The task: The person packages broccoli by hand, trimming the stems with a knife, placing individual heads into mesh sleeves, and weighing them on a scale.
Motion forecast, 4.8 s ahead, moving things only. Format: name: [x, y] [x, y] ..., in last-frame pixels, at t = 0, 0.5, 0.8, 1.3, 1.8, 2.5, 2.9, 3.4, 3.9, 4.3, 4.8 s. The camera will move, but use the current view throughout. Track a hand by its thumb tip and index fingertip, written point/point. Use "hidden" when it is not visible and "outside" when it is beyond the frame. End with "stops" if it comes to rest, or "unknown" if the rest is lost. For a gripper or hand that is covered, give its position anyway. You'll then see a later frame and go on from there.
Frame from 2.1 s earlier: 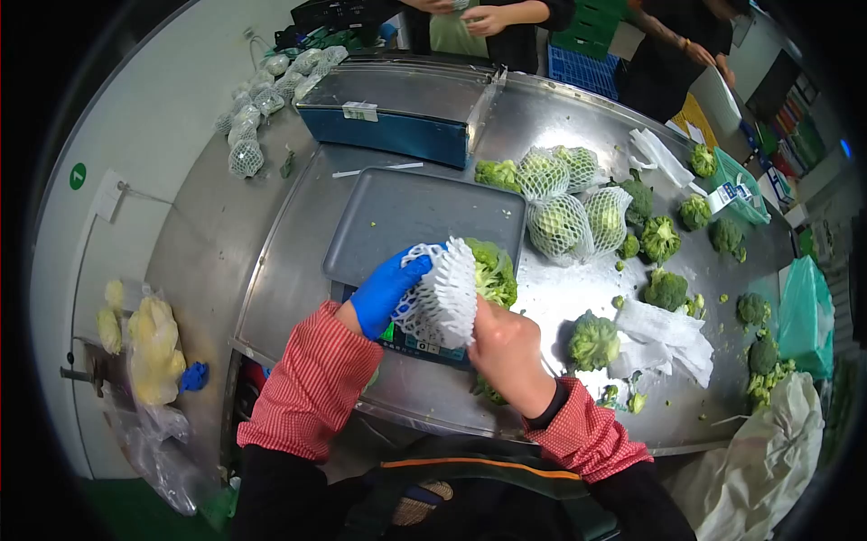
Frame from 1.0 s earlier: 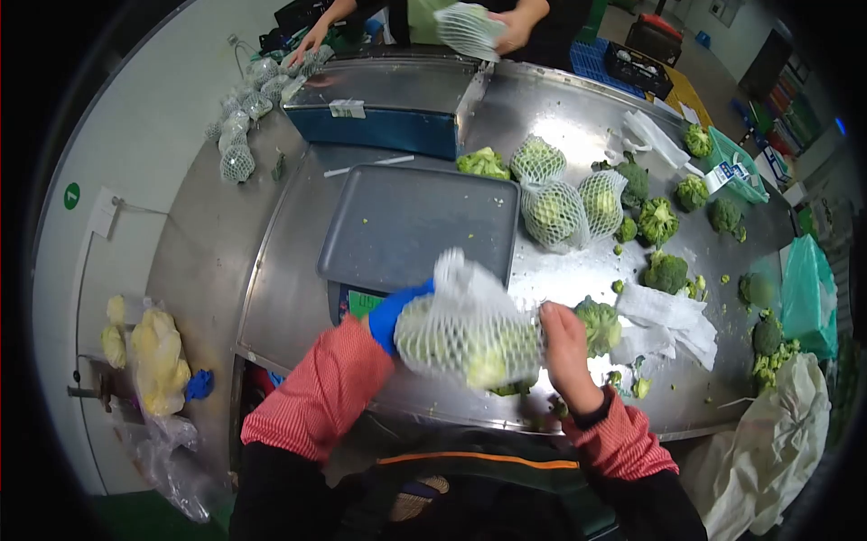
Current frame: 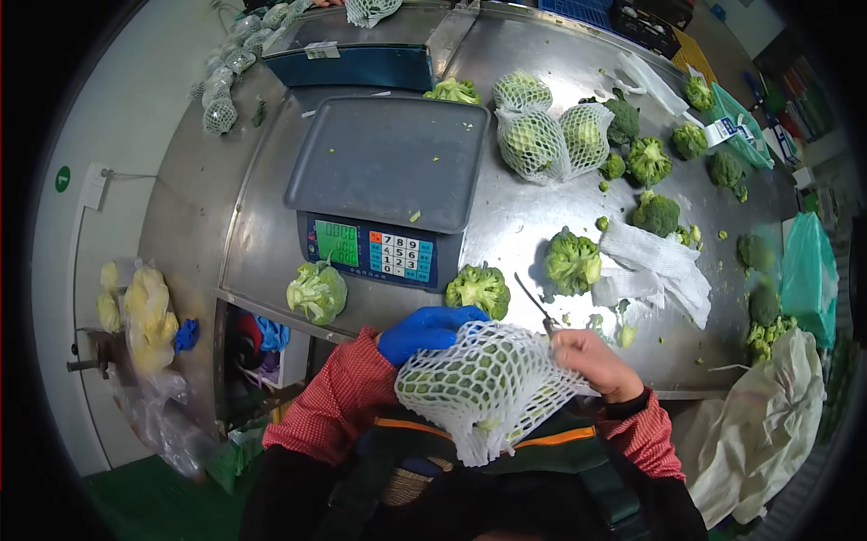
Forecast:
broccoli head: [474, 385] [463, 299] [422, 152] [414, 140] [404, 136] [427, 142] [418, 134] [429, 132] [419, 134] [429, 137] [441, 142]
white foam mesh sleeve: [485, 385] [464, 290] [413, 141] [405, 131] [408, 131] [428, 139] [420, 129] [434, 126] [424, 130] [434, 134] [446, 139]
left hand: [455, 343]/[489, 332] [454, 278]/[459, 255] [394, 180]/[391, 163] [390, 175]/[394, 175] [403, 128]/[380, 100] [409, 148]/[393, 129] [395, 126]/[373, 115] [394, 115]/[391, 106] [382, 126]/[374, 114] [405, 103]/[405, 89] [424, 104]/[416, 109]
right hand: [552, 343]/[550, 353] [480, 259]/[477, 261] [461, 164]/[462, 167] [428, 150]/[438, 119] [432, 134]/[442, 110] [431, 129]/[442, 91] [429, 133]/[433, 94] [440, 122]/[447, 94] [439, 129]/[436, 99] [444, 137]/[448, 93] [437, 127]/[451, 93]

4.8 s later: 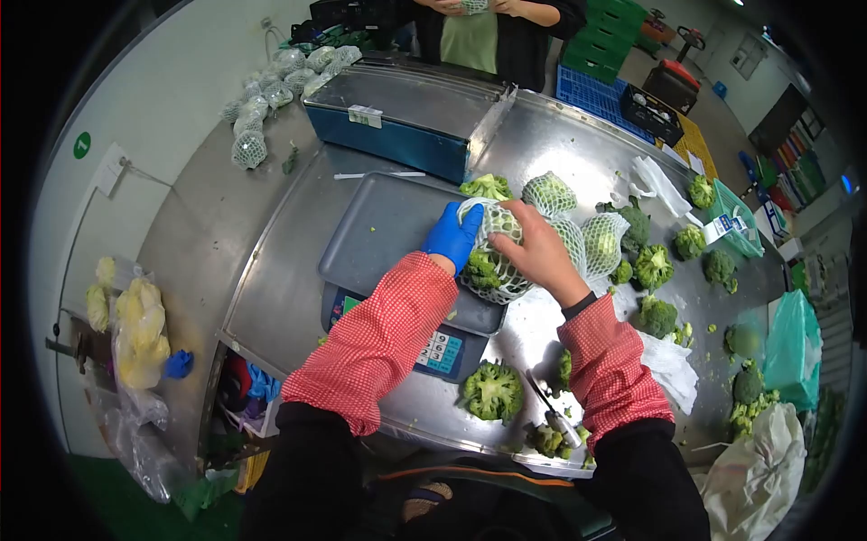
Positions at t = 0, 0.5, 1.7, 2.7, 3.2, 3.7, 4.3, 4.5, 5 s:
broccoli head: [492, 253] [513, 251] [539, 314] [484, 267] [446, 254] [533, 166] [558, 190] stops
white foam mesh sleeve: [493, 248] [512, 239] [534, 300] [485, 267] [446, 251] [531, 166] [557, 188] stops
broccoli head: [656, 315] [656, 315] [656, 315] [656, 315] [656, 315] [656, 315] [663, 315] [654, 312] [469, 261]
left hand: [476, 208]/[463, 208] [460, 244]/[453, 230] [503, 300]/[503, 269] [486, 261]/[465, 232] [494, 260]/[514, 250] [565, 153]/[558, 146] [614, 218]/[604, 200] [638, 298]/[628, 300] [484, 272]/[450, 235]
right hand: [493, 240]/[507, 206] [536, 210]/[532, 209] [578, 280]/[580, 273] [520, 291]/[537, 257] [608, 277]/[587, 259] [622, 362]/[618, 357] [657, 313]/[674, 308] [663, 323]/[671, 309] [619, 393]/[622, 395]

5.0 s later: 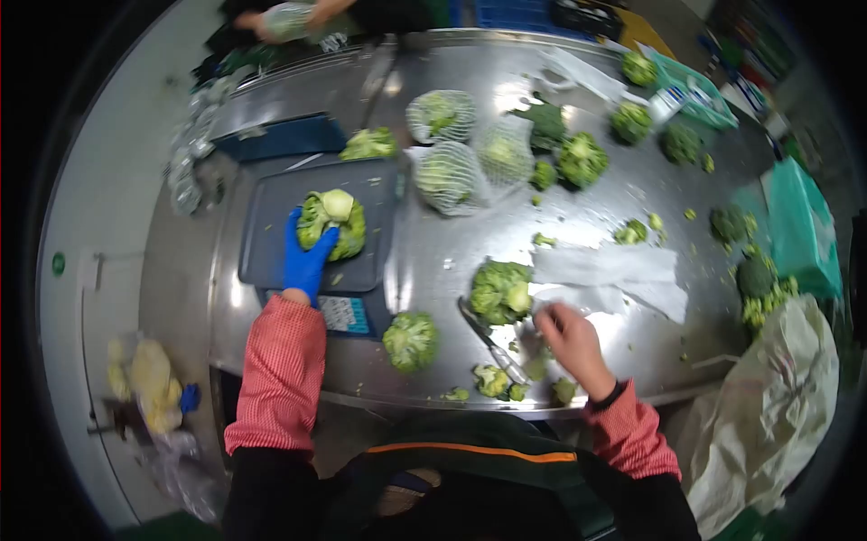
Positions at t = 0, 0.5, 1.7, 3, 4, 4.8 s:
broccoli head: [332, 225] [316, 209] [316, 209] [316, 209] [327, 249] [437, 249]
white foam mesh sleeve: [604, 265] [604, 265] [616, 284] [377, 379] [327, 232] [440, 247]
left hand: [335, 231]/[306, 209] [229, 268]/[248, 260] [497, 329]/[508, 323] [375, 284]/[386, 283] [276, 205]/[316, 206] [432, 257]/[414, 209]
right hand: [541, 319]/[551, 320] [493, 361]/[506, 353] [568, 275]/[572, 271] [358, 316]/[368, 310] [361, 196]/[365, 216] [492, 248]/[457, 265]

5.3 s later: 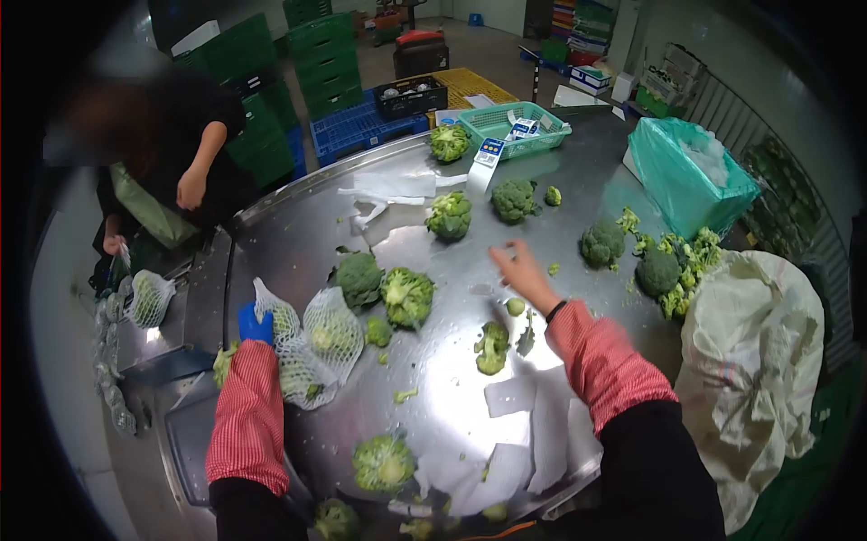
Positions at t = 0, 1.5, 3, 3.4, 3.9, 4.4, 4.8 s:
broccoli head: [278, 322] [274, 302] [274, 302] [274, 302] [274, 302] [274, 302] hidden
broccoli head: [515, 200] [224, 469] [229, 480] stops
white foam mesh sleeve: [522, 395] [522, 395] [522, 395] [550, 416] [380, 452] outside [299, 540]
small broccoli floret: hidden hidden [340, 486] [347, 466] stops
left hand: [266, 313]/[250, 299] [211, 475]/[205, 466] outside [321, 540]/[323, 531] [340, 508]/[306, 468] [278, 524]/[296, 518] [264, 530]/[269, 510]
right hand: [490, 253]/[504, 250] [471, 438]/[471, 421] [335, 498]/[337, 494] [460, 437]/[459, 425] [364, 478]/[358, 462] [270, 527]/[273, 525] outside

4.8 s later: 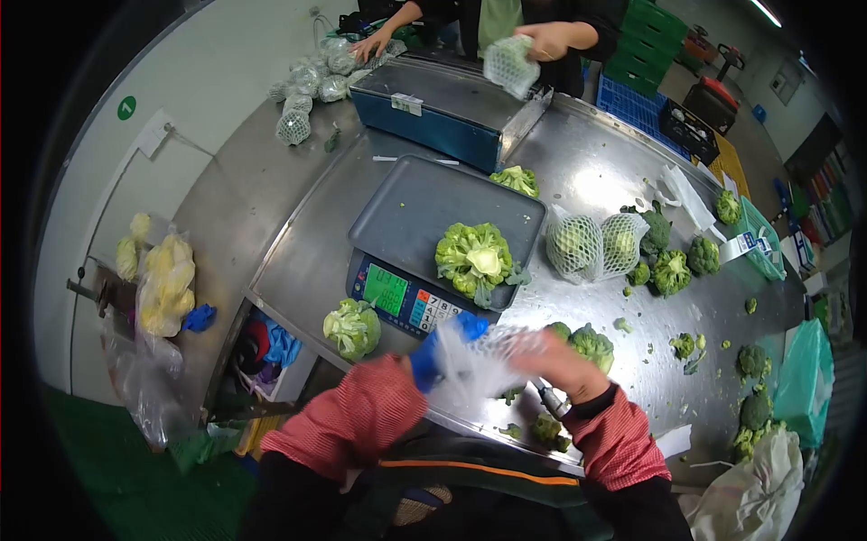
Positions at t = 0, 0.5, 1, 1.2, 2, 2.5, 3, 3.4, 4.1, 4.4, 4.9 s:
broccoli head: [475, 260] [475, 269] [524, 332] [570, 297] [601, 195] [588, 198] stops
white foam mesh sleeve: [477, 360] [479, 263] [519, 330] [562, 290] [600, 192] [587, 194] stops
broccoli head: [755, 408] [755, 408] [755, 408] [755, 408] [749, 411] [732, 370] [569, 256] [496, 244] [480, 262] stops
white foam mesh sleeve: hidden hidden [623, 420] [623, 420] [623, 420] [623, 420] [623, 420] [611, 410] [565, 401] [564, 373] [508, 371]
left hand: [464, 327]/[479, 314] [436, 225]/[460, 241] [493, 281]/[507, 276] [557, 287]/[549, 248] [609, 201]/[611, 183] [700, 352]/[691, 347] [562, 249]/[566, 241] [483, 234]/[456, 209] [571, 365]/[573, 357] [535, 353]/[539, 368] [514, 366]/[512, 335]
right hand: [519, 353]/[503, 343] [537, 243]/[522, 261] [576, 320]/[542, 315] [614, 308]/[581, 299] [764, 403]/[770, 421] [731, 381]/[749, 377] [667, 377]/[676, 368] [620, 387]/[625, 387] [583, 375]/[594, 354] [564, 369]/[572, 356] [505, 390]/[505, 393]

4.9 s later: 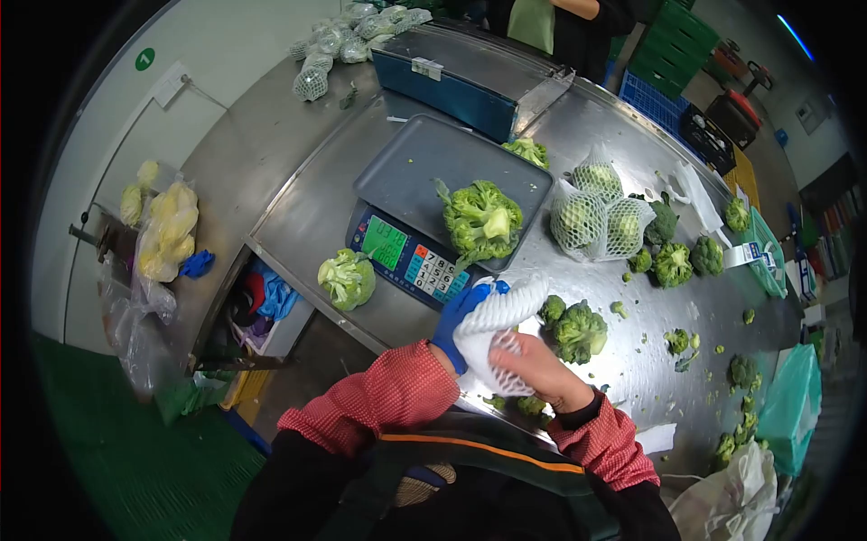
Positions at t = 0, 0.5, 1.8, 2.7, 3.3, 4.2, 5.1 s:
broccoli head: [481, 220] [481, 220] [585, 298] [588, 175] stops
white foam mesh sleeve: [499, 331] [496, 306] [581, 292] [588, 173] stops
broccoli head: [744, 372] [744, 372] [744, 372] [751, 368] [683, 342] [491, 217] [491, 217]
white foam mesh sleeve: [654, 438] [654, 438] [654, 438] [654, 438] [654, 438] [662, 397] [476, 365]
left hand: [505, 327]/[506, 296] [462, 303]/[474, 273] [597, 298]/[583, 238] [632, 234]/[638, 214] [695, 343]/[698, 307] [567, 270]/[562, 231] [493, 293]/[512, 293]
right hand: [493, 347]/[492, 351] [536, 293]/[538, 277] [625, 307]/[597, 297] [741, 368]/[762, 369] [715, 354]/[682, 346] [690, 369]/[694, 369] [499, 353]/[492, 346]

